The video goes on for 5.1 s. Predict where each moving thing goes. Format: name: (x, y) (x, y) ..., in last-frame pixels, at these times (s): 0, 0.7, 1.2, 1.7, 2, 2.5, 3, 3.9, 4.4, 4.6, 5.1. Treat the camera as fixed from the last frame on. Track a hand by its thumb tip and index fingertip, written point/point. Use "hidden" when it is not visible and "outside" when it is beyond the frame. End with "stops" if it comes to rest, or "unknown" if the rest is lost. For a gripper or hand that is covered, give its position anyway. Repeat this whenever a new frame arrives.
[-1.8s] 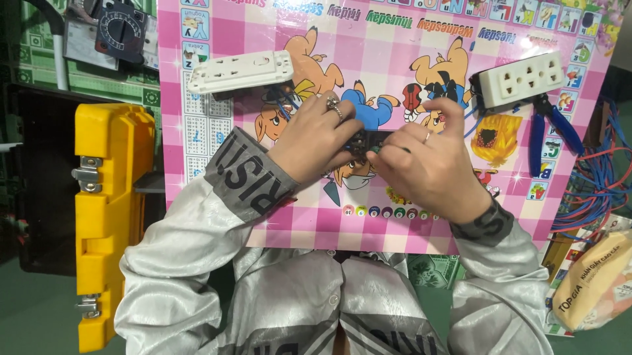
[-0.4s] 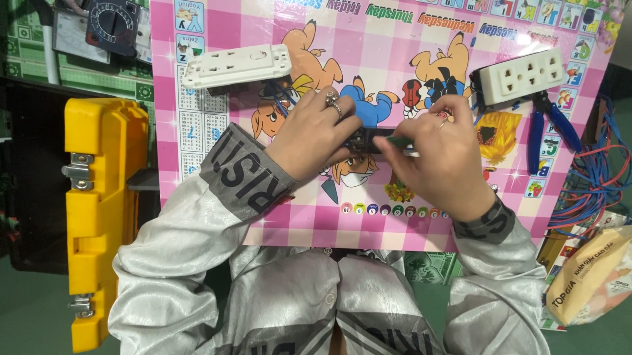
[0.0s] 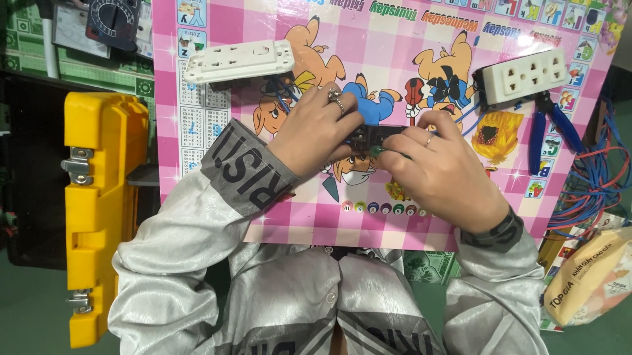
yellow and black toolbox: (84, 197) (84, 197) (84, 197) (91, 210) (90, 205) (87, 196) (83, 188) (72, 203) (66, 216) (56, 212) (46, 178)
green-handled screwdriver: (377, 151) (407, 144) (409, 144) (413, 137) (414, 132) (415, 127) (413, 123) stops
left hand: (352, 150)/(357, 121) (354, 146)/(363, 117) (297, 135)/(301, 116) (129, 171)/(62, 157) (114, 196)/(64, 192) (92, 173)/(48, 164) (65, 130)/(18, 144) (116, 152)/(26, 168) (120, 172)/(46, 178) (105, 159)/(31, 166) (36, 119)/outside
right hand: (387, 165)/(383, 158) (382, 152)/(383, 138) (413, 156)/(401, 131) (420, 142)/(418, 121) (418, 135)/(421, 114) (420, 129)/(425, 111) (419, 123)/(421, 107) (427, 117)/(429, 105) (428, 121)/(430, 108) (425, 117)/(427, 105) (423, 121)/(427, 104)

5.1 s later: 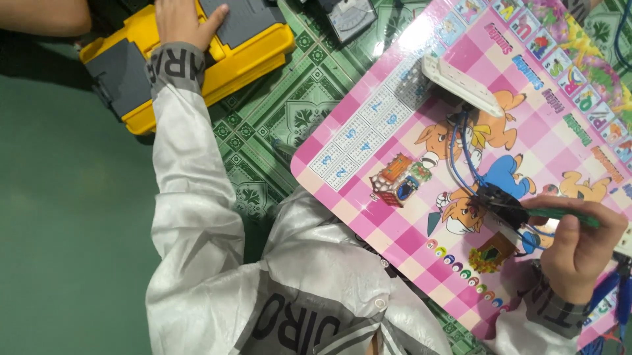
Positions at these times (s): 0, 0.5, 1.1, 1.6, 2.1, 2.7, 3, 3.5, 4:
green-handled screwdriver: (557, 214) (545, 218) (505, 219) (545, 227) (519, 245) (525, 239) (506, 230) (516, 234) (524, 228)
black circuit breaker with blue wires: (502, 204) (502, 208) (494, 209) (490, 210) (492, 209) (488, 208) stops
left hand: (225, 7)/outside (472, 216)/(515, 172) (471, 207)/(492, 190) (467, 205)/(488, 190) (465, 207)/(491, 192) (464, 207)/(488, 190) (460, 206)/(485, 188) (458, 206)/(482, 189) (465, 207)/(481, 187)
right hand: (564, 217)/(578, 207) (544, 223)/(550, 206) (496, 223)/(516, 220) (529, 219)/(542, 220) (504, 230)/(514, 233) (509, 227)/(527, 230) (489, 231)/(511, 232) (515, 230)/(500, 232) (514, 220)/(516, 214)

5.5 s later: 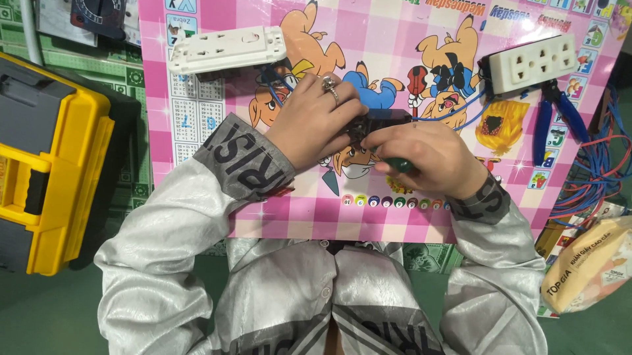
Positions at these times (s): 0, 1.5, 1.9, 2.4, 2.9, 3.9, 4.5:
green-handled screwdriver: (393, 162) (459, 172) (399, 183) (387, 169) (372, 165) (392, 171) (384, 167)
left hand: (351, 125)/(359, 112) (353, 126)/(368, 108) (356, 128)/(372, 110) (354, 126)/(373, 111) (354, 120)/(363, 107) stops
right hand: (378, 161)/(384, 150) (457, 182)/(448, 161) (390, 194)/(400, 185) (381, 176)/(393, 177) (386, 170)/(379, 176) (400, 171)/(408, 181) (392, 175)/(382, 161)

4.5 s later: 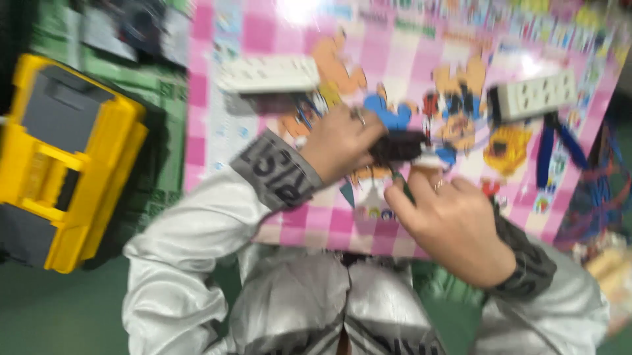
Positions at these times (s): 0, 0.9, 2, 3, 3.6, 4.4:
green-handled screwdriver: (401, 183) (390, 176) (397, 187) (411, 194) (399, 188) (397, 179)
right hand: (408, 192)/(400, 178) (411, 198)/(404, 181) (395, 189)/(412, 189) (414, 198)/(420, 198) (409, 190)/(413, 188) (398, 179)/(414, 189)

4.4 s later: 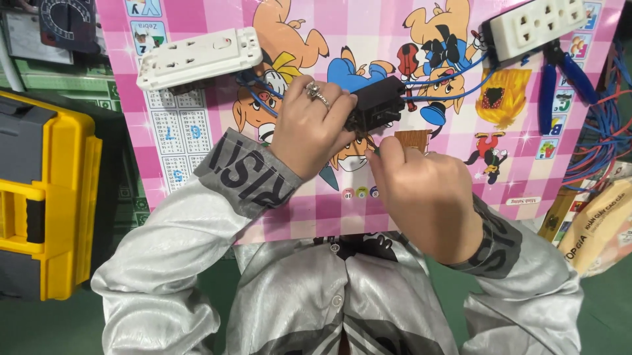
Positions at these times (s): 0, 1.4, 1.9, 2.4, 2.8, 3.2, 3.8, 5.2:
green-handled screwdriver: (376, 150) (404, 97) (411, 112) (410, 114) (411, 113) (426, 121) (440, 122) (401, 111)
black circuit breaker with blue wires: (375, 106) (373, 103) (370, 108) (374, 108) (370, 105) (375, 104) (366, 107) (362, 103)
left hand: (349, 127)/(353, 98) (346, 134)/(348, 87) (328, 117)/(326, 113) (343, 108)/(331, 113) (341, 109)/(329, 105) (335, 119)/(330, 93) (340, 119)/(344, 87) (331, 111)/(323, 104)
right hand: (378, 149)/(395, 159) (377, 122)/(381, 80) (379, 125)/(412, 113) (376, 117)/(405, 116) (375, 116)/(405, 113) (403, 122)/(421, 102) (426, 140)/(425, 118) (379, 118)/(383, 103)

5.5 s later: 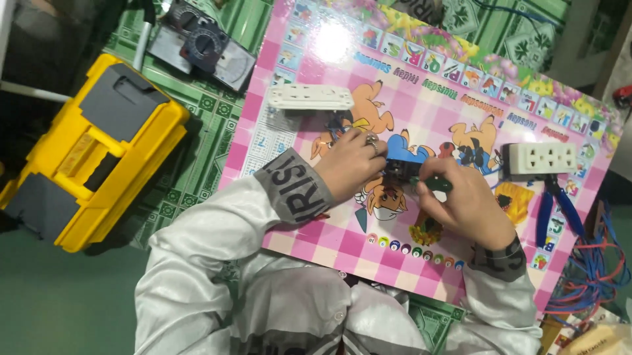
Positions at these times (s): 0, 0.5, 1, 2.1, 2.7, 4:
left hand: (381, 172)/(381, 162) (383, 177)/(386, 163) (394, 173)/(390, 125) (373, 173)/(374, 155) (381, 168)/(379, 161) (380, 169)/(372, 168)
right hand: (416, 185)/(424, 172) (427, 175)/(429, 175) (433, 179)/(441, 169) (427, 177)/(436, 173) (422, 175)/(435, 173) (409, 172)/(420, 182)

